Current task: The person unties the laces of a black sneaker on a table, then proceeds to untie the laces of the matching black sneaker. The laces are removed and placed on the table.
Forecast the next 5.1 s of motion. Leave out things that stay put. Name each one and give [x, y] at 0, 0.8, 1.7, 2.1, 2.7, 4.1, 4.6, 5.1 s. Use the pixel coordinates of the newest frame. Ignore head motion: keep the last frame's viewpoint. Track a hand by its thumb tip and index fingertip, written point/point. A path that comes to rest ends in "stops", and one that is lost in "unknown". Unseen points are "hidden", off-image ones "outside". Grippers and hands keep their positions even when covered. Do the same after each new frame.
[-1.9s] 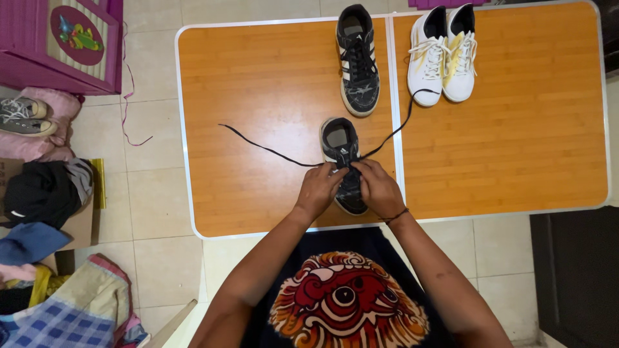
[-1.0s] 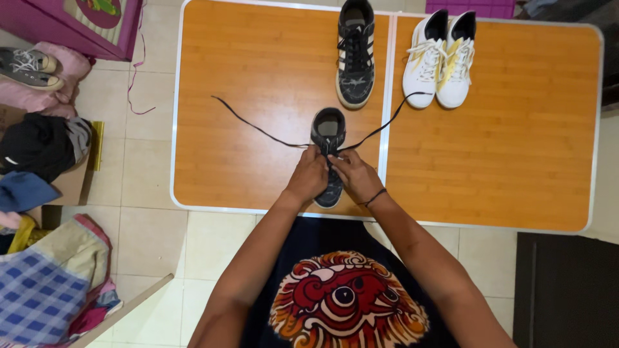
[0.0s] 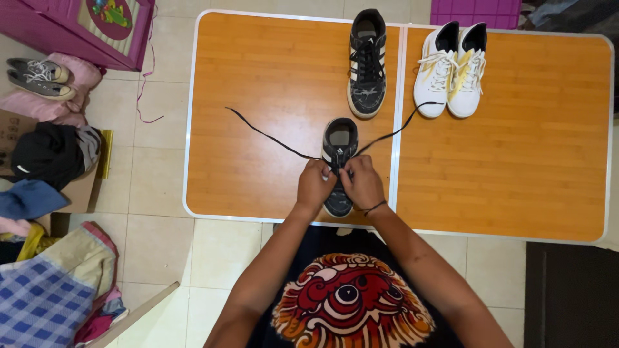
black sneaker with white stripes: [339, 166] [340, 167] [339, 166] [337, 168] [333, 168] [279, 120] [281, 113] [279, 101]
black shoelace: [337, 168] [338, 167] [317, 168] [301, 179] [330, 175] [276, 125] [275, 111] [280, 100]
left hand: [331, 174]/[326, 173] [327, 170]/[324, 163] [263, 176]/[286, 182] [225, 193]/[234, 190] [323, 159]/[313, 144] [275, 113]/[273, 100] [281, 103]/[279, 90] [276, 93]/[273, 81]
right hand: [341, 171]/[348, 166] [344, 169]/[352, 169] [342, 168]/[350, 170] [341, 167]/[349, 170] [346, 169]/[352, 174] [305, 122]/[297, 131] [327, 107]/[307, 114] [353, 100]/[335, 109]

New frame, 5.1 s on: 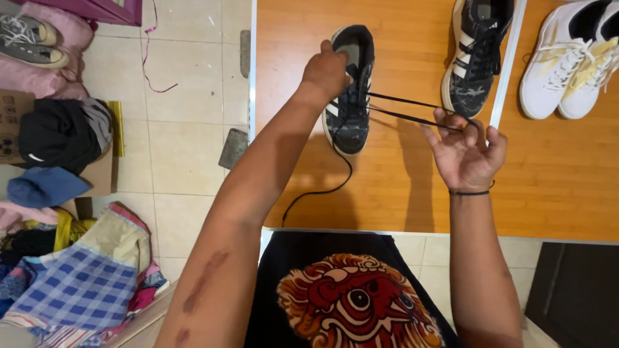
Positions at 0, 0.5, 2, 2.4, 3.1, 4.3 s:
black sneaker with white stripes: [349, 92] [343, 91] [339, 80] [340, 83] stops
black shoelace: [372, 106] [364, 122] [344, 105] [342, 103] [337, 105] [315, 110]
left hand: [347, 81]/[343, 63] [341, 79]/[336, 57] [339, 105]/[337, 101] [333, 97]/[328, 97] [329, 96]/[326, 100] [177, 128]/[196, 124]
right hand: [482, 120]/[459, 133] [468, 169]/[461, 171] [344, 118]/[349, 86] [344, 120]/[351, 88] [342, 119]/[349, 88] [348, 119]/[356, 88]

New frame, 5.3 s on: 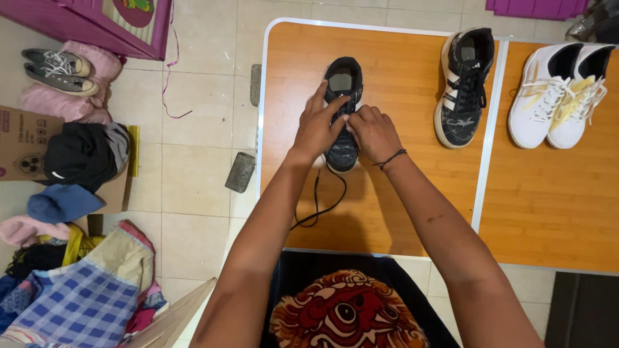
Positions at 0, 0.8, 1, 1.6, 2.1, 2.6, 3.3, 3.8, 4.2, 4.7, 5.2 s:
black shoelace: [339, 145] [335, 149] [338, 149] [351, 161] [357, 146] [353, 131] [352, 136] [335, 153] [327, 153] [314, 152] [317, 156]
left hand: [344, 116]/[346, 97] [342, 119]/[345, 104] [343, 119]/[345, 103] [344, 119]/[347, 103] [339, 119]/[342, 100] [340, 140]/[339, 134] [347, 151]/[346, 143] [339, 179]/[326, 175] [312, 156]/[289, 145] [278, 140]/[273, 145] [318, 142]/[313, 142]
right hand: [349, 126]/[353, 124] [339, 161]/[349, 151] [352, 179]/[356, 166] [348, 225]/[355, 203] [446, 205]/[438, 201] [396, 121]/[424, 90] [350, 155]/[364, 131] [344, 160]/[362, 136] stops

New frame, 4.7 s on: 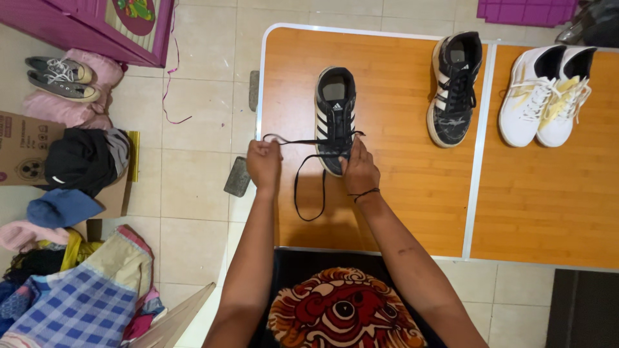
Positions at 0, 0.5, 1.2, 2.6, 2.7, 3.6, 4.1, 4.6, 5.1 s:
black shoelace: [311, 153] [314, 156] [309, 155] [319, 159] [318, 159] [322, 168] [328, 163] [349, 169] [358, 177]
left hand: [276, 140]/[271, 145] [315, 142]/[311, 143] [264, 152]/[265, 152] [324, 121]/[331, 109] [325, 120]/[332, 108] [327, 122]/[337, 109] stops
right hand: [340, 159]/[359, 135] [340, 158]/[359, 134] [341, 157]/[360, 134] [345, 139]/[349, 137] [346, 139]/[349, 136] [337, 169]/[349, 158] [342, 186]/[349, 175] [368, 222]/[369, 215] [397, 248]/[384, 240]

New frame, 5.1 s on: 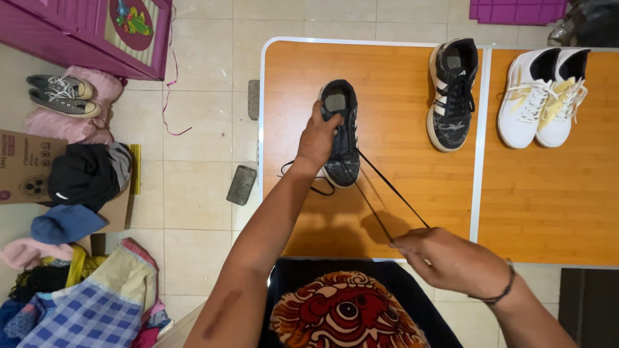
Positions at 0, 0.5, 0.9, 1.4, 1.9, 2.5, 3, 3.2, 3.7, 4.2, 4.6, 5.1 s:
black shoelace: [363, 184] [360, 187] [351, 143] [345, 157] [344, 155] [336, 167] [305, 231] [282, 230] [335, 202] [343, 193] [337, 199] [337, 195]
left hand: [331, 132]/[340, 120] [329, 131]/[340, 117] [337, 158]/[334, 149] [342, 168]/[341, 163] [342, 160]/[342, 150] [356, 200]/[355, 200] [271, 332]/[266, 325] [244, 277]/[239, 273] [347, 161]/[343, 177] [353, 160]/[356, 162] [350, 157]/[345, 170] [348, 161]/[343, 173]
right hand: [405, 254]/[392, 246] [409, 263]/[400, 261] [419, 90]/[423, 85] [363, 166]/[360, 159] [345, 169]/[365, 143] [333, 176]/[362, 149] [333, 176]/[362, 150] [334, 179]/[365, 148] [347, 177]/[345, 158] [380, 189]/[378, 173] [356, 164]/[359, 164] [349, 179]/[354, 171]

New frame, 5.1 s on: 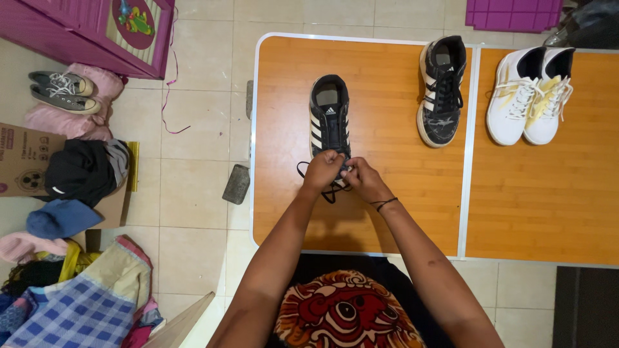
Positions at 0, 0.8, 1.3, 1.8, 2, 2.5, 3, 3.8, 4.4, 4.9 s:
black sneaker with white stripes: [330, 129] [347, 133] [344, 133] [346, 131] [346, 133] [366, 166] stops
black shoelace: [332, 189] [339, 197] [327, 199] [326, 196] [323, 207] [344, 248] [402, 290] [365, 226] [368, 210] [393, 216]
left hand: [342, 155]/[337, 167] [346, 163]/[340, 169] [328, 159]/[318, 156] [322, 197]/[320, 192] [323, 204]/[325, 199] [362, 177]/[351, 166] [491, 131]/[489, 120] [370, 178]/[372, 184] [401, 153]/[395, 151] [370, 216]/[367, 229]
right hand: [343, 173]/[348, 165] [361, 175]/[361, 182] [357, 215]/[352, 215] [341, 169]/[344, 145] [345, 167]/[345, 142] [385, 161]/[389, 117] [506, 145]/[455, 184] [413, 182]/[398, 208] [417, 136]/[395, 153] [565, 82]/[544, 101]

